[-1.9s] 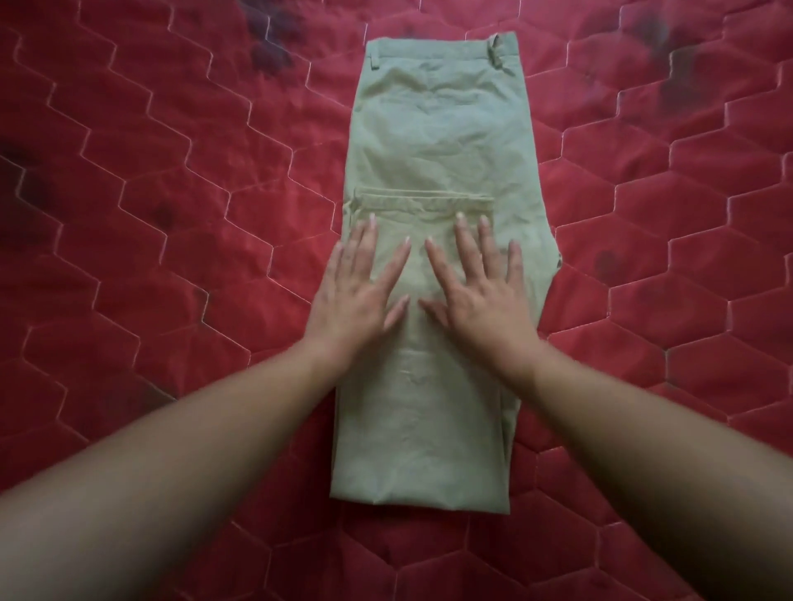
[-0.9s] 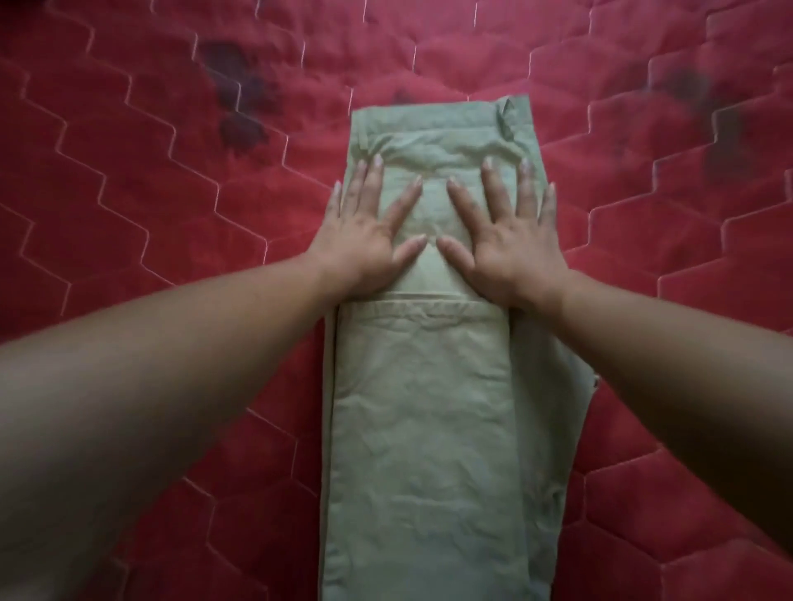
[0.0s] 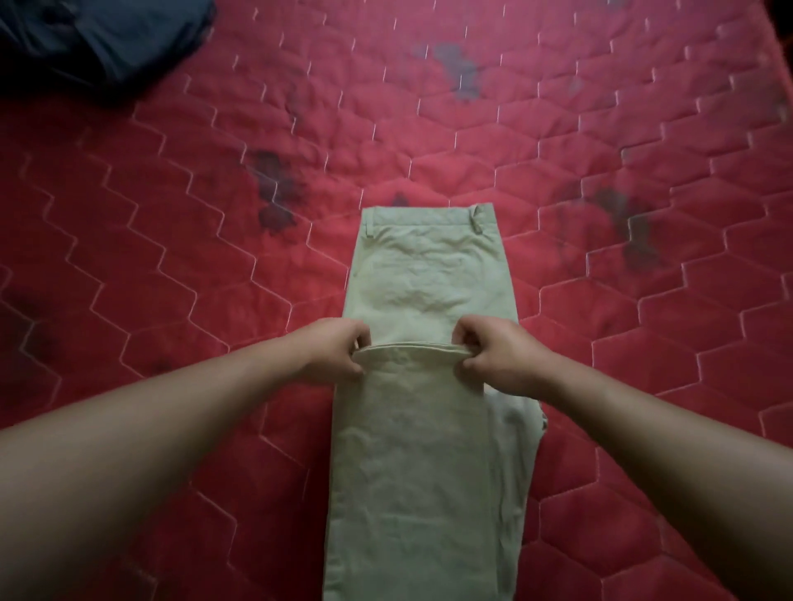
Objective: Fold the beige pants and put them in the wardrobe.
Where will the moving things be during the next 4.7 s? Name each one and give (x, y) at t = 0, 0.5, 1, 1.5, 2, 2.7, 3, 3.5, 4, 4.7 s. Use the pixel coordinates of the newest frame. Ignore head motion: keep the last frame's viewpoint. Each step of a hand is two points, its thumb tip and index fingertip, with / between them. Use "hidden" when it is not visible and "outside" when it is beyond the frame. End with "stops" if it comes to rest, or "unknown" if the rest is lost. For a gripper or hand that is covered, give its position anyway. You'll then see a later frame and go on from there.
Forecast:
beige pants: (428, 397) (429, 370) (430, 373) (430, 373) (429, 393) (427, 439) (424, 392) (429, 337) (425, 319) (421, 311)
left hand: (359, 369)/(364, 353) (388, 266)/(372, 215) (392, 349)/(375, 304) (375, 493)/(359, 439) (340, 534)/(338, 530) (328, 580)/(328, 539) (300, 449)/(331, 458) (344, 321)/(347, 315) (354, 273)/(347, 289) (404, 282)/(402, 241)
right hand: (467, 367)/(462, 353) (438, 256)/(456, 213) (422, 358)/(441, 314) (446, 496)/(474, 446) (482, 540)/(489, 549) (491, 599)/(489, 555) (521, 472)/(501, 491) (493, 331)/(492, 322) (480, 283)/(496, 277) (428, 293)/(442, 250)

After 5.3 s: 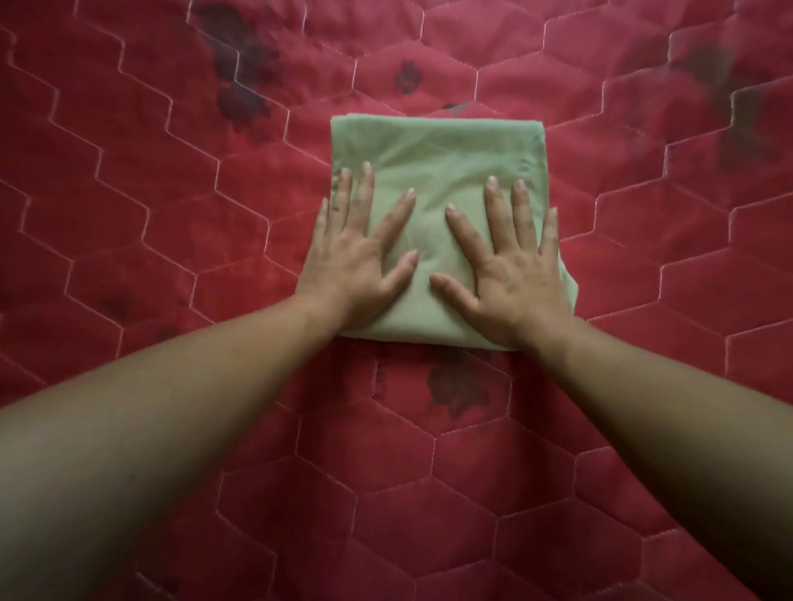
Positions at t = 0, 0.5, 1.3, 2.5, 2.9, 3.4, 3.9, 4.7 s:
beige pants: (437, 229) (438, 233) (437, 303) outside (500, 373) (462, 395) stops
left hand: (414, 256)/(408, 193) (405, 248)/(399, 189) (425, 242)/(416, 186) (337, 534)/(333, 548) (339, 505)/(366, 476) (412, 427)/(406, 363) (429, 400)/(423, 328) (364, 381)/(359, 335)
right hand: (436, 273)/(455, 206) (455, 267)/(476, 204) (445, 246)/(474, 179) (535, 550)/(526, 513) (614, 502)/(620, 475) (447, 439)/(473, 373) (448, 398)/(469, 335) (529, 410)/(560, 366)

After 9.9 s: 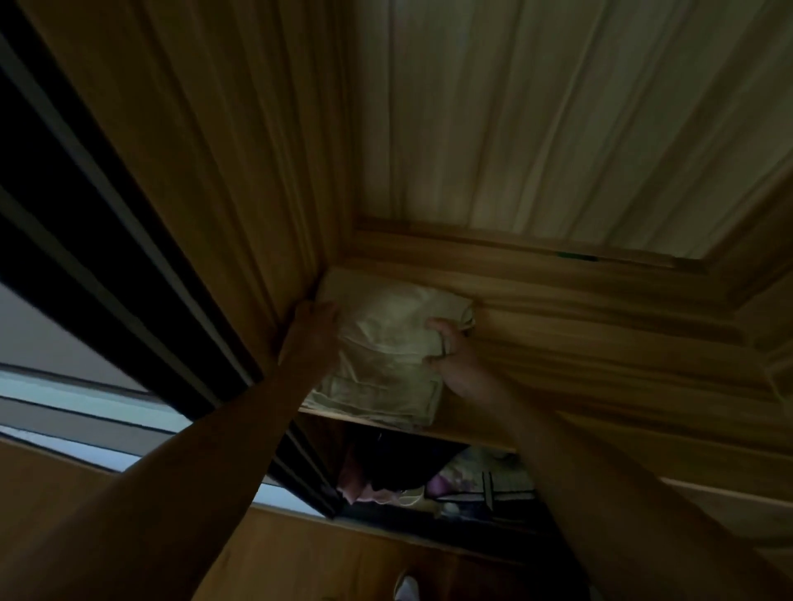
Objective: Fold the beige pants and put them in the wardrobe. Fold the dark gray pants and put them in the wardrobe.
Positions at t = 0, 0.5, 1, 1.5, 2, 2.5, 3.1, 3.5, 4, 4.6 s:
beige pants: (387, 347) (386, 353) (389, 359) (391, 346) (392, 328) (390, 325) (390, 325) hidden hidden hidden
left hand: (336, 332)/(335, 309) (347, 340)/(345, 309) (370, 327)/(358, 295) (366, 360)/(351, 330) (372, 338)/(354, 315) (328, 445)/(329, 409) outside outside outside outside
right hand: (423, 363)/(422, 326) (427, 355)/(429, 327) (399, 337)/(415, 307) (364, 420)/(386, 352) (382, 401)/(391, 328) (367, 436)/(365, 402) outside outside outside outside

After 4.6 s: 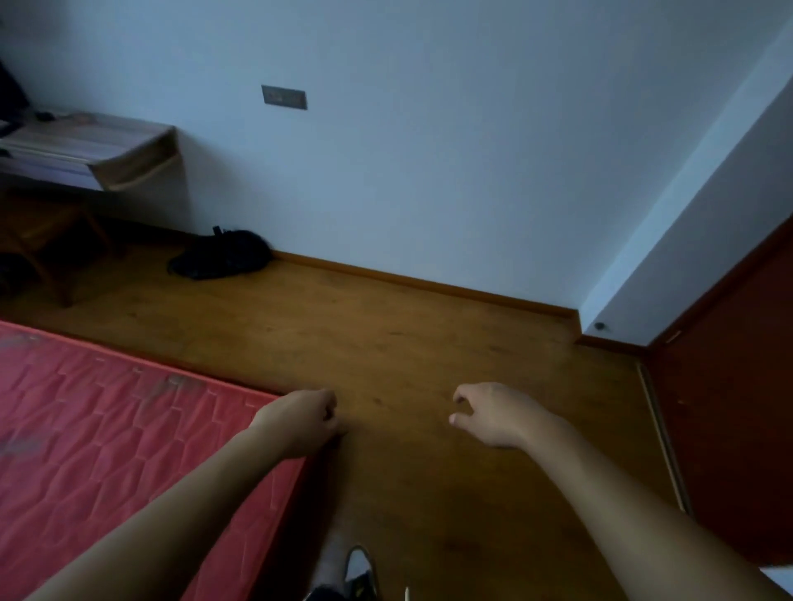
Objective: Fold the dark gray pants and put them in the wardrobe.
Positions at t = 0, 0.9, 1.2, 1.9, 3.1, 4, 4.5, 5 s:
left hand: (342, 416)/(333, 408) (314, 216)/(301, 219) (260, 204)/(249, 209) (108, 164)/(102, 173) outside outside outside outside
right hand: (448, 414)/(452, 396) (374, 194)/(374, 196) (315, 176)/(315, 178) (149, 142)/(147, 146) outside outside outside outside

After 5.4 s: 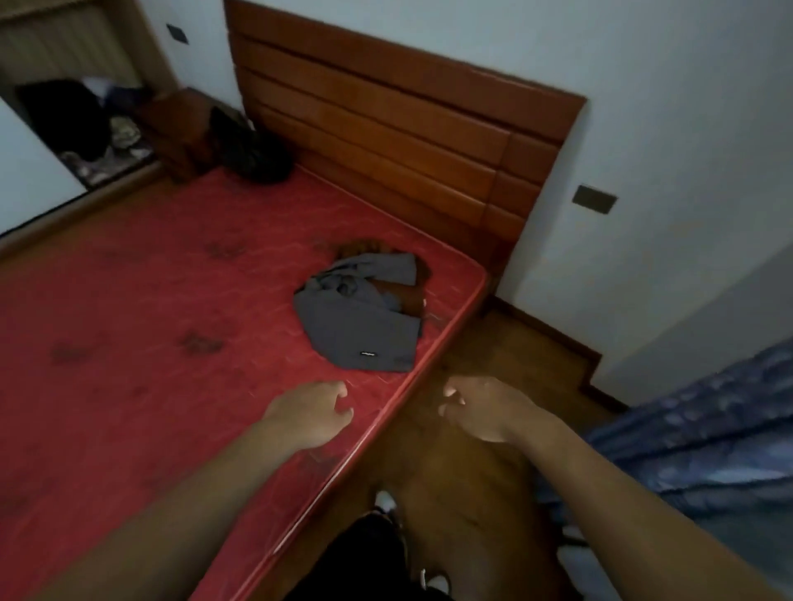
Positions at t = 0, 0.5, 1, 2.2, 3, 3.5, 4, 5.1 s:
dark gray pants: (354, 316) (354, 316) (354, 316) (354, 306) (346, 260) (265, 157) (189, 35) outside
left hand: (352, 406)/(345, 392) (364, 314)/(359, 316) (375, 284)/(366, 288) (401, 364)/(391, 358) (305, 246)/(309, 244) outside/(189, 5) outside outside
right hand: (440, 405)/(443, 393) (430, 294)/(434, 293) (418, 262)/(420, 263) (404, 323)/(398, 326) (294, 203)/(292, 208) (216, 34)/outside outside outside

